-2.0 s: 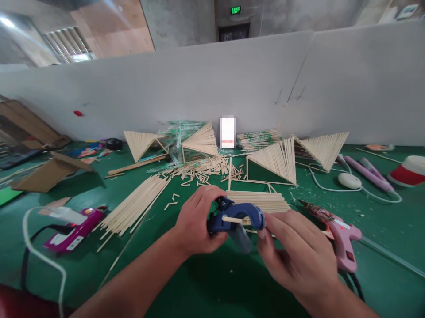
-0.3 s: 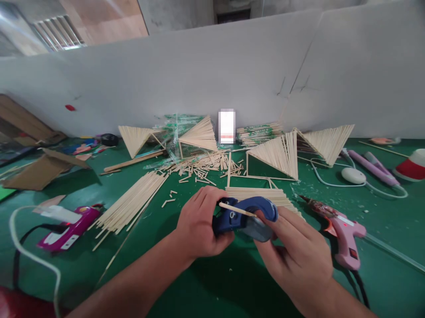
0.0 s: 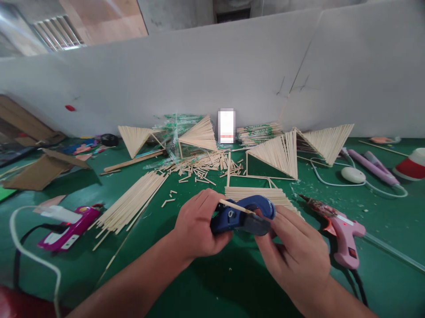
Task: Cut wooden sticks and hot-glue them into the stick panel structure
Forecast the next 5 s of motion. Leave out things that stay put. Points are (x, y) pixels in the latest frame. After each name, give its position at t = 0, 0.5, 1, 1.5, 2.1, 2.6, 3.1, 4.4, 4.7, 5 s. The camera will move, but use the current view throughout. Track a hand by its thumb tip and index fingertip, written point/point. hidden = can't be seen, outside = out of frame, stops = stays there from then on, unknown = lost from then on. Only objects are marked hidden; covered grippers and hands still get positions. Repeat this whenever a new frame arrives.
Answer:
blue cutting pliers: (236, 217) (231, 217) (228, 215) stops
wooden stick: (251, 213) (247, 213) (241, 212) (241, 219) (245, 220) (249, 216) stops
left hand: (228, 225)/(228, 204) (225, 222)/(222, 206) (223, 221)/(221, 205) (223, 221)/(223, 205) (223, 222)/(223, 204) (224, 222)/(225, 206) (222, 222)/(222, 205) (220, 221)/(222, 204) (219, 222)/(220, 208) (220, 221)/(219, 209)
right hand: (260, 219)/(252, 224) (257, 219)/(251, 231) (247, 211)/(259, 249) (247, 222)/(252, 251) (249, 222)/(255, 245) (253, 217)/(253, 238) (251, 218)/(257, 243) (247, 218)/(251, 240) (248, 219)/(250, 240) (246, 216)/(247, 242)

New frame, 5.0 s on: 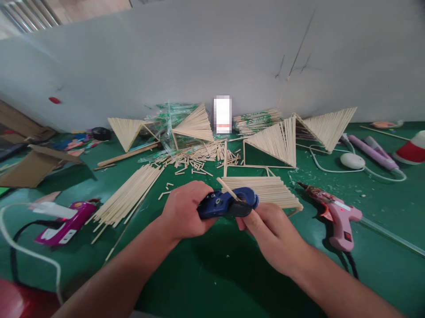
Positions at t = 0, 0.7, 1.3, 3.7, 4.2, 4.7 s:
blue cutting pliers: (222, 204) (223, 204) (207, 190) (193, 181) stops
wooden stick: (242, 204) (243, 204) (240, 208) (244, 230) (242, 226) (260, 216)
left hand: (216, 211)/(214, 199) (218, 211)/(217, 199) (207, 197)/(206, 191) unknown
right hand: (240, 206)/(242, 231) (240, 207)/(245, 233) (235, 208)/(240, 237) (241, 223)/(228, 228) (239, 223)/(227, 227) (263, 211)/(239, 216)

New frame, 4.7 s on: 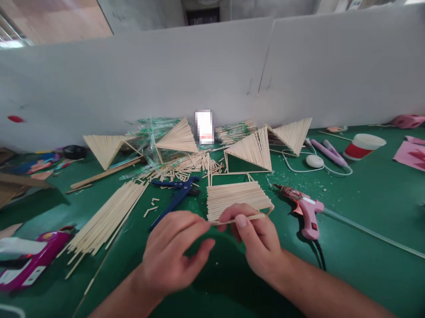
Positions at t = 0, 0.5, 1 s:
wooden stick: (237, 220) (236, 196) (217, 179)
left hand: (203, 234)/(208, 225) (190, 200)/(192, 195) (191, 189)/(191, 187)
right hand: (238, 215)/(220, 223) (258, 197)/(241, 202) (262, 200)/(259, 188)

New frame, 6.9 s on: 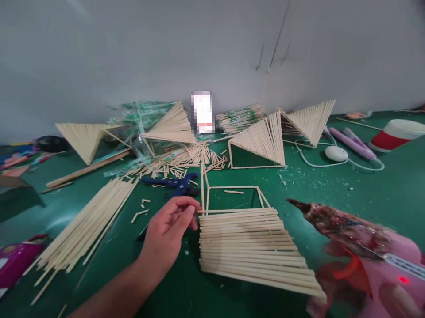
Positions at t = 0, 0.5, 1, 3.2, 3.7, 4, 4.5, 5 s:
partly covered stick panel frame: (247, 240) (249, 217) (252, 215) (252, 215) (252, 215) (252, 215) (255, 216) (259, 229)
wooden stick: (236, 211) (236, 197) (234, 197) (234, 198) (235, 197) (235, 196) (239, 196) (247, 203)
left hand: (194, 205)/(199, 206) (204, 214)/(205, 208) (205, 212)/(205, 212) (195, 214)/(207, 214) (199, 212)/(206, 207) (200, 212)/(206, 207) (202, 211)/(206, 205) (203, 214)/(206, 203)

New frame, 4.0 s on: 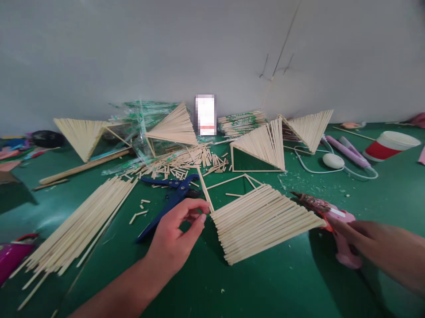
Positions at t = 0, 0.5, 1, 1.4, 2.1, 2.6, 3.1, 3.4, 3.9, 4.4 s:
partly covered stick panel frame: (256, 218) (259, 220) (264, 233) (263, 232) (253, 229) stops
wooden stick: (239, 199) (243, 199) (250, 206) (250, 206) (250, 206) (243, 204) stops
left hand: (204, 214)/(210, 209) (205, 213)/(209, 207) (207, 216)/(210, 205) (214, 222)/(211, 200) (213, 218)/(203, 199) (212, 218)/(201, 206) (213, 218)/(203, 207) stops

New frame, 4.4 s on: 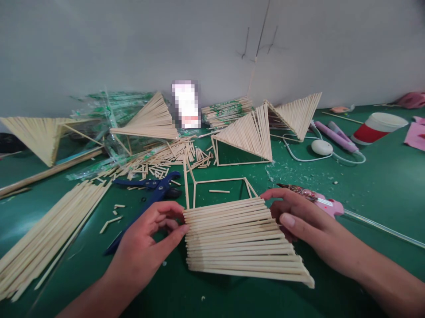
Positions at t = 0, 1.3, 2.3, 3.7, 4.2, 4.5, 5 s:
wooden stick: hidden hidden hidden (130, 209) (133, 202) outside (131, 238)
left hand: (187, 224)/(180, 213) (184, 221)/(182, 213) (93, 206)/(89, 212) (124, 216)/(128, 203) (115, 201)/(105, 210) (60, 207)/(58, 188) (186, 225)/(201, 216)
right hand: (276, 210)/(262, 199) (262, 200)/(262, 203) (277, 203)/(279, 208) (281, 204)/(277, 206) (282, 201)/(276, 198) (284, 202)/(277, 196) (282, 205)/(276, 202)

